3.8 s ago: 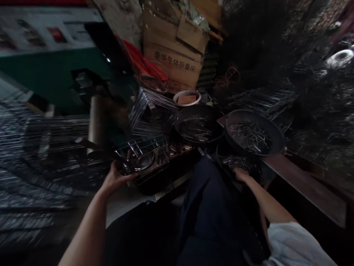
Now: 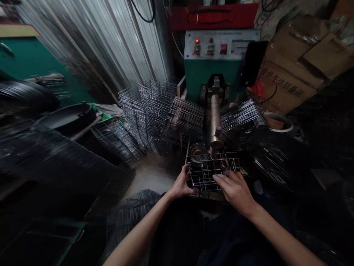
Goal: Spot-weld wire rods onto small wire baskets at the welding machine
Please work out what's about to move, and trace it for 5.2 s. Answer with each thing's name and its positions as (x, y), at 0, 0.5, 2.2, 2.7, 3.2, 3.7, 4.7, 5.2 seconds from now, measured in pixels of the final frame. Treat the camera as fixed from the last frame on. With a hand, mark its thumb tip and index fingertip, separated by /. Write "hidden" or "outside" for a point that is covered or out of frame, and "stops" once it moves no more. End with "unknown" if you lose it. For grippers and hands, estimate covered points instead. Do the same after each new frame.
small wire basket: (213, 172) (213, 170) hidden (219, 179) (221, 181) (220, 176) (212, 166) (210, 158)
bunch of short wire rods: (221, 177) (223, 173) (248, 186) (239, 192) (231, 195) (225, 184) (224, 167) (243, 168)
right hand: (222, 182)/(213, 176) (220, 175)/(215, 173) (241, 186)/(245, 186) (233, 195)/(234, 194) (223, 192)/(219, 191) (224, 188)/(215, 182) (218, 164)/(221, 165) (238, 167)/(234, 167)

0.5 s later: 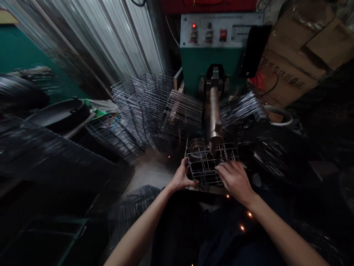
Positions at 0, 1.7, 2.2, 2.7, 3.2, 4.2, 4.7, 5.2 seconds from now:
small wire basket: (212, 166) hidden (219, 174) (221, 177) (220, 171) (212, 161) (210, 154) (212, 164)
bunch of short wire rods: (222, 168) (249, 181) (239, 187) (231, 190) (225, 179) (224, 162) (243, 163) (249, 184)
right hand: (219, 170)/(214, 168) (242, 181)/(245, 180) (233, 190)/(234, 188) (223, 187)/(219, 186) (224, 183)/(215, 178) (218, 159)/(221, 160) (238, 162)/(234, 161) (249, 189)/(241, 181)

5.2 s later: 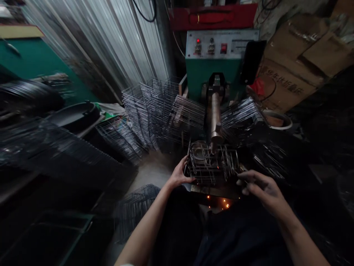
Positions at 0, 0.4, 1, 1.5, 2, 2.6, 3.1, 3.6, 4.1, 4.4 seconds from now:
small wire basket: (213, 163) (213, 181) (218, 175) (218, 172) (219, 172) (216, 167) (215, 166) (212, 158) (212, 155) (209, 155)
bunch of short wire rods: (246, 178) (223, 211) (223, 181) (223, 178) (223, 178) (225, 170) (223, 166) (223, 156) (223, 152) (224, 153)
left hand: (196, 178)/(189, 153) (195, 191)/(185, 158) (211, 186)/(207, 149) (212, 182)/(206, 146) (212, 184)/(209, 163) (212, 178)/(210, 158) (213, 172)/(210, 154) (212, 160)/(207, 145) (210, 155)/(205, 141) (209, 151)/(205, 134)
right hand: (246, 182)/(240, 176) (222, 215)/(213, 214) (223, 186)/(214, 180) (223, 182)/(214, 177) (223, 183)/(215, 177) (223, 175)/(215, 171) (222, 170)/(215, 165) (219, 156)/(220, 156) (219, 152)/(219, 152) (221, 153)/(220, 152)

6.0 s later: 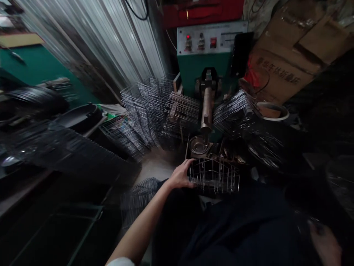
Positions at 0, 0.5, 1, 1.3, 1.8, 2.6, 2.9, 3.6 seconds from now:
small wire basket: (215, 176) (211, 172) (211, 165) (208, 160) (206, 156) (202, 145) (203, 143) (207, 144)
bunch of short wire rods: hidden (244, 177) (216, 168) (214, 164) (212, 157) (213, 145) hidden hidden
left hand: (195, 186)/(195, 160) (205, 180)/(204, 155) (208, 174)/(203, 153) (206, 169)/(201, 149) (205, 162)/(199, 144) (204, 148)/(197, 127) (196, 132)/(194, 126) (195, 126)/(196, 125)

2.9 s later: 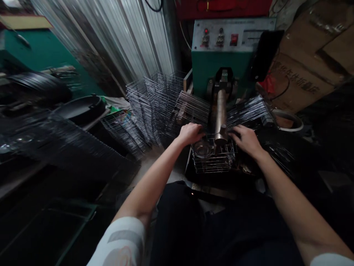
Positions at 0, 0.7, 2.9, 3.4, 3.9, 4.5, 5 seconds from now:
small wire basket: (214, 153) (216, 152) hidden hidden hidden (221, 224) (221, 224)
left hand: (206, 138)/(203, 131) (205, 132)/(205, 130) (125, 208)/(108, 204) (141, 196)/(129, 195) (155, 158)/(148, 154) (173, 115)/(171, 115) (176, 114)/(173, 116)
right hand: (229, 136)/(228, 136) (224, 130)/(223, 129) unknown

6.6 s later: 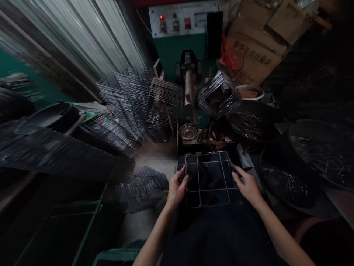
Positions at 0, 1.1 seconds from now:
rectangular wire frame: (209, 171) (204, 144)
right hand: (233, 173)/(229, 164) (234, 161)/(236, 135)

